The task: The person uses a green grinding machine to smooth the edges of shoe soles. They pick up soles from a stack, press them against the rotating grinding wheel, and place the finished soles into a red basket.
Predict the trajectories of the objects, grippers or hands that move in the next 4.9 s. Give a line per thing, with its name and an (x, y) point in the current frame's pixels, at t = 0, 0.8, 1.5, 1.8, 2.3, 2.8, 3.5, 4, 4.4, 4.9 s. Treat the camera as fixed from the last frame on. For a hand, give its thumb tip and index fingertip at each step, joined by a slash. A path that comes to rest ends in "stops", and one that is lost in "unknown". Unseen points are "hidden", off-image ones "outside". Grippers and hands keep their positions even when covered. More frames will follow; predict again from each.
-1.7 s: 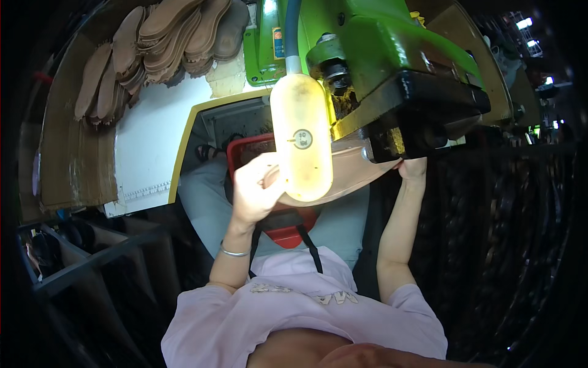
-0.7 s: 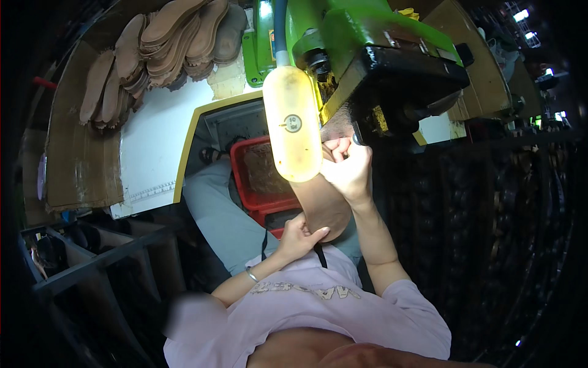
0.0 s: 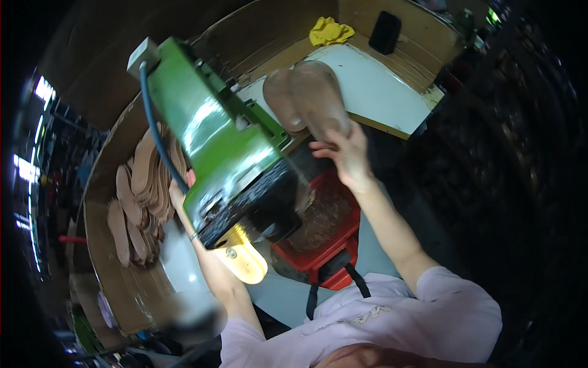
tan shoe sole: (147, 158) (335, 242) (345, 219) (325, 221) (314, 256) (321, 244) (331, 244) (353, 215) (323, 225) (302, 261)
left hand: (170, 178)/(177, 174) (318, 243)/(311, 229) (307, 234)/(294, 218) (285, 252)/(275, 238) (299, 290)/(296, 279) (306, 239)/(302, 228) (304, 236)/(303, 231) (311, 231)/(300, 217) (273, 253)/(265, 243) (275, 290)/(268, 291)
right hand: (331, 129)/(335, 118) (350, 264)/(344, 250) (394, 198)/(396, 178) (359, 182)/(359, 162) (305, 228)/(299, 198) (327, 211)/(330, 195) (347, 278)/(343, 262) (397, 176)/(397, 165) (340, 176)/(335, 163) (300, 232)/(298, 212)

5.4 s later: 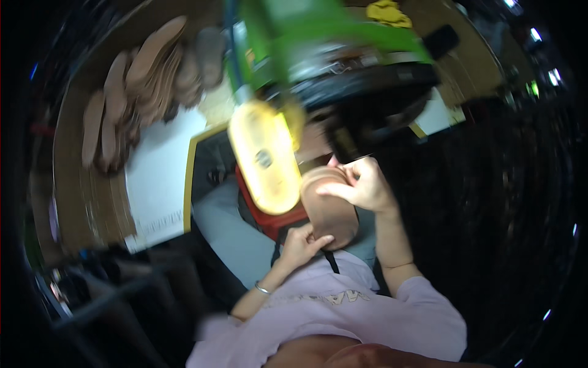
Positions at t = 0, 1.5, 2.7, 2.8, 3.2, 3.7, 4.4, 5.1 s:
tan shoe sole: (154, 51) (231, 223) (342, 179) (328, 179) (292, 206) (312, 190) (286, 202) (287, 202)
left hand: (325, 239)/(322, 229) (216, 265)/(201, 248) (303, 184)/(294, 166) (296, 187)/(287, 167) (250, 228)/(244, 213) (278, 203)/(272, 192) (240, 217)/(240, 208) (241, 211)/(243, 205)
right hand: (325, 188)/(334, 164) (308, 187)/(277, 180) (402, 163)/(405, 148) (398, 148)/(400, 133) (349, 166)/(352, 140) (372, 152)/(377, 140) (346, 176)/(352, 158) (349, 174)/(352, 146)

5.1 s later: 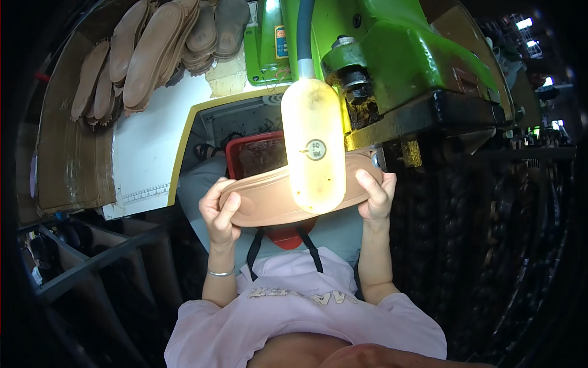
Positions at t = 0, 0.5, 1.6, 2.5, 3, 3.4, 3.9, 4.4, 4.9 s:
tan shoe sole: (296, 193) (313, 204) (320, 201) (334, 207) (367, 175) (313, 185) (278, 206) (327, 209) (445, 108)
left hand: (238, 193)/(241, 187) (313, 186)/(311, 167) (308, 174)/(303, 167) (306, 184)/(300, 163) (321, 174)/(318, 154) (268, 194)/(265, 169) (224, 223)/(218, 211) (323, 245)/(322, 230) (133, 99)/(114, 96)
right hand: (358, 175)/(365, 149) (327, 163)/(340, 136) (311, 249)/(308, 232) (357, 250)/(358, 234) (430, 148)/(424, 141) (384, 138)/(378, 135) (335, 169)/(333, 141) (323, 164)/(332, 145) (445, 147)/(453, 140)

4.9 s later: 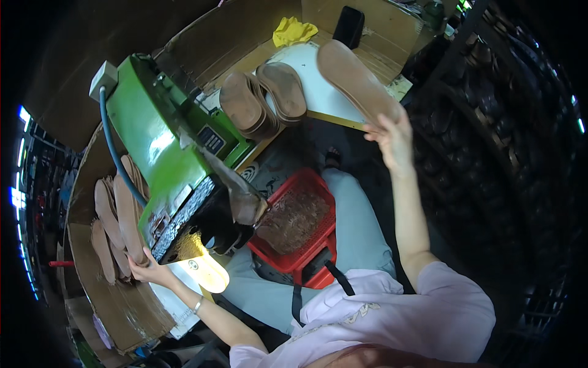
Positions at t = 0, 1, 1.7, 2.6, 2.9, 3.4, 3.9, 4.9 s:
tan shoe sole: (129, 219) (301, 257) (308, 239) (225, 284) (244, 288) (286, 262) (299, 233) (237, 286)
left hand: (142, 250)/(129, 255) (311, 240)/(307, 231) (291, 238)/(280, 224) (250, 293)/(242, 283) (298, 296)/(290, 283) (289, 228)/(285, 219) (286, 243)/(267, 230) (283, 303)/(275, 302)
right hand: (382, 116)/(390, 99) (344, 269)/(339, 251) (374, 215)/(379, 202) (299, 206)/(291, 189) (280, 226)/(270, 200) (338, 279)/(332, 263) (372, 190)/(370, 180) (284, 226)/(274, 209)

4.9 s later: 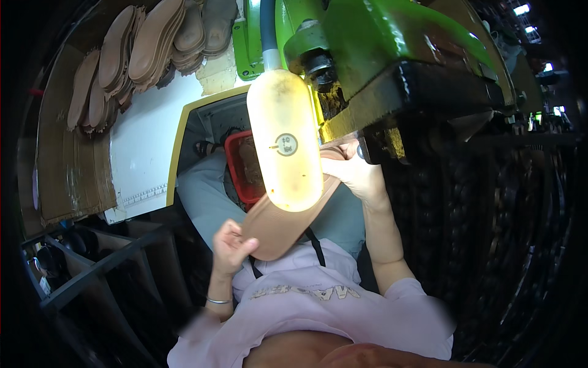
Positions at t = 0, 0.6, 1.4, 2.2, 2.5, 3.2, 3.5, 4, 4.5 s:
tan shoe sole: (289, 210) (397, 172) hidden hidden hidden hidden hidden hidden hidden
tan shoe sole: hidden hidden (186, 187) (247, 190) (317, 207) (356, 183) (338, 165) (270, 191) (318, 202)
tan shoe sole: (154, 36) (154, 36) (143, 145) (126, 144) stops
left hand: (255, 241)/(246, 235) (259, 152)/(249, 135) (146, 202)/(128, 199) (186, 185)/(171, 169) (321, 183)/(317, 177) (313, 174)/(312, 159) (302, 178)/(295, 155) (211, 198)/(209, 180) (317, 179)/(315, 160)
right hand: (315, 163)/(314, 139) (449, 142)/(454, 134) (346, 148)/(355, 131) (266, 210)/(263, 199) (305, 246)/(303, 227) (405, 191)/(406, 171) (405, 127)/(404, 113) (338, 160)/(341, 132) (323, 159)/(337, 133)

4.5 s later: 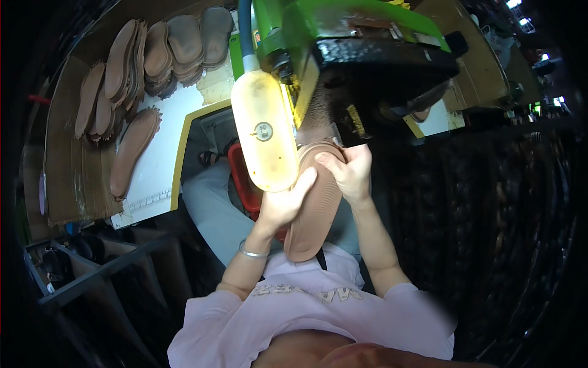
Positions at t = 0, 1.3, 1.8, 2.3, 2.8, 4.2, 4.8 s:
tan shoe sole: (314, 202) (280, 189) (298, 199) (350, 163) (341, 168) (445, 91) (428, 95)
tan shoe sole: (132, 152) (132, 152) (132, 152) (132, 152) (132, 152) (127, 148) (228, 201)
left hand: (312, 179)/(310, 162) (237, 203)/(234, 193) (301, 233)/(304, 227) (308, 186)/(295, 164) (292, 187)/(288, 170) (122, 173)/(103, 162) (197, 230)/(186, 197)
right hand: (317, 160)/(330, 135) (340, 152)/(344, 129) (304, 158)/(321, 148) (409, 153)/(406, 139) (405, 148)/(400, 140) (441, 114)/(448, 113) (351, 165)/(358, 152)

